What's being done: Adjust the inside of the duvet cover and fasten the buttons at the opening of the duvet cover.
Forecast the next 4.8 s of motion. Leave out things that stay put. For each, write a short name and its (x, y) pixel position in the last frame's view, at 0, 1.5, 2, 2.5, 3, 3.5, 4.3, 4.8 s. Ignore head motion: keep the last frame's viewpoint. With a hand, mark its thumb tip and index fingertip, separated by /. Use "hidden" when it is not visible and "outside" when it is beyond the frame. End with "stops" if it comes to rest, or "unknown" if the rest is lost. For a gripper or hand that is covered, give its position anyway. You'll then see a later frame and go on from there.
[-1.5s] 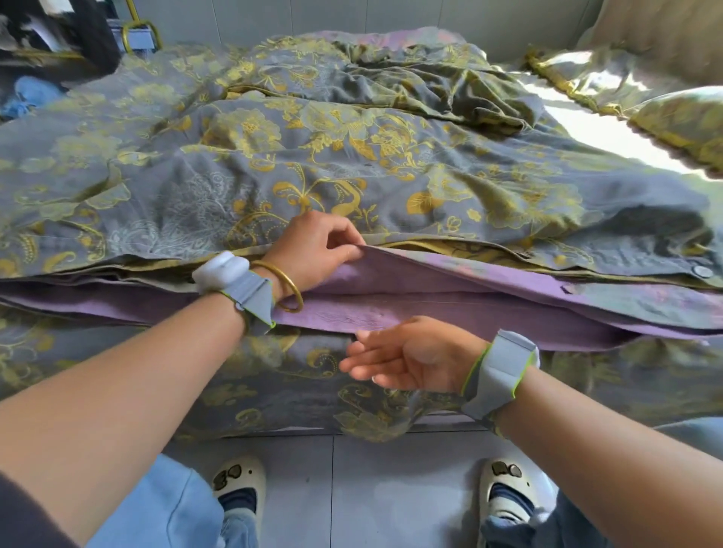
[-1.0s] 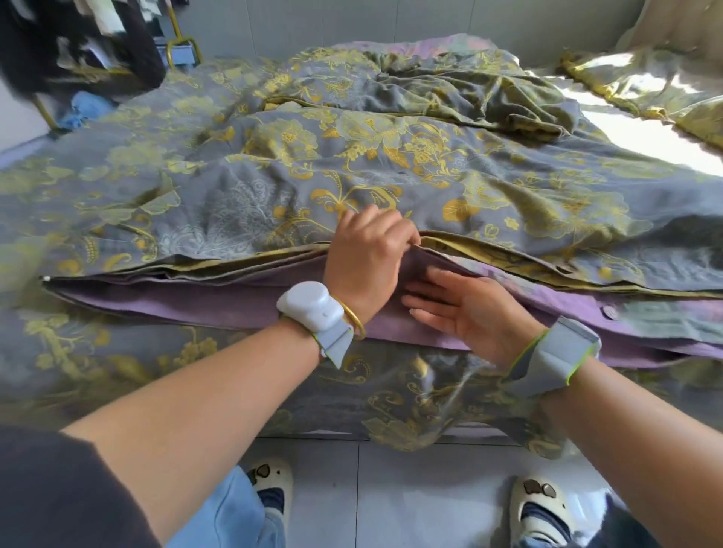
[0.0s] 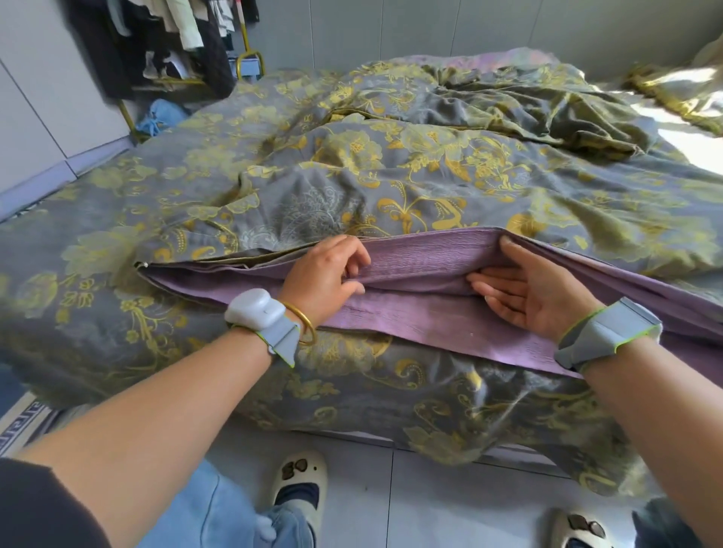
grey and yellow floral duvet cover with purple lining: (429, 212) (423, 214) (453, 218) (464, 219) stops
left hand: (364, 288)/(364, 265) (376, 301)/(386, 280) (420, 297)/(449, 293) (464, 285)/(461, 286) (482, 291)/(485, 268) (491, 265)/(489, 272) (484, 279)/(480, 276) (481, 302)/(478, 282)
right hand: (497, 236)/(473, 266) (437, 280)/(439, 275) (497, 290)/(494, 282) (466, 321)/(456, 328) (472, 298)/(472, 295) (466, 300)/(475, 307) (472, 307)/(474, 301) (474, 293)/(476, 293)

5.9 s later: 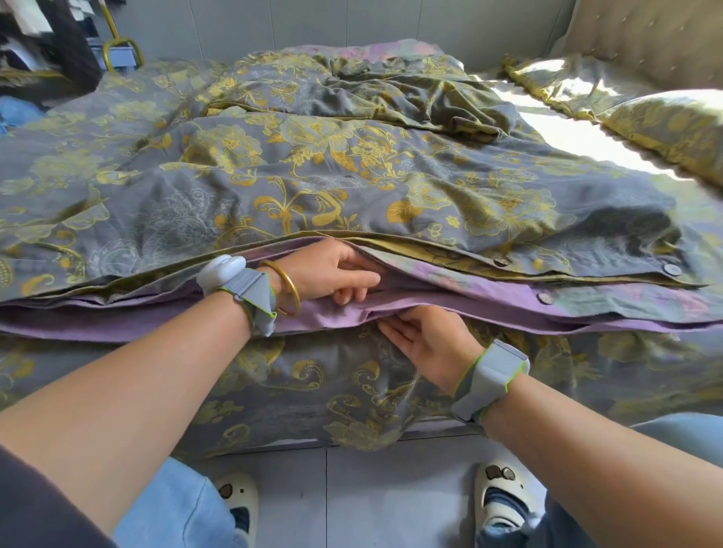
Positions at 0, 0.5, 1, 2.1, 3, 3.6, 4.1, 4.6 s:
grey and yellow floral duvet cover with purple lining: (345, 215) (363, 210) (369, 209) (438, 200) (444, 192) (439, 193) stops
left hand: (376, 280)/(377, 285) (439, 288)/(446, 274) (449, 254)/(439, 264) (576, 263)/(566, 261) (567, 292)/(559, 289) (553, 289)/(552, 282) (552, 292)/(549, 277) (549, 273)/(552, 274)
right hand: (397, 319)/(388, 294) (447, 308)/(434, 294) (463, 309)/(465, 307) (560, 291)/(567, 297) (554, 298)/(567, 304) (556, 295)/(563, 295) (545, 290)/(552, 294) (545, 288)/(548, 284)

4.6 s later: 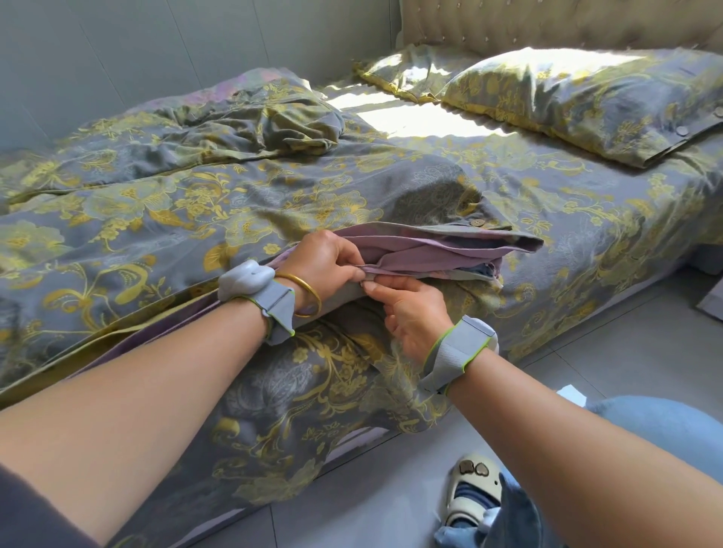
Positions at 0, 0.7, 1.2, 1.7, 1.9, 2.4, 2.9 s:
grey and yellow floral duvet cover with purple lining: (220, 232) (220, 233) (228, 220) (225, 211) (231, 206) stops
left hand: (363, 271)/(365, 272) (374, 285)/(380, 275) (396, 244)/(394, 221) (440, 232)/(434, 229) (446, 228)/(441, 219) (445, 212)/(441, 212) (455, 185)/(463, 186)
right hand: (364, 286)/(369, 281) (379, 296)/(376, 285) (444, 265)/(433, 260) (470, 227)/(452, 223) (467, 213)/(454, 209) (489, 190)/(463, 199) (500, 205)/(510, 184)

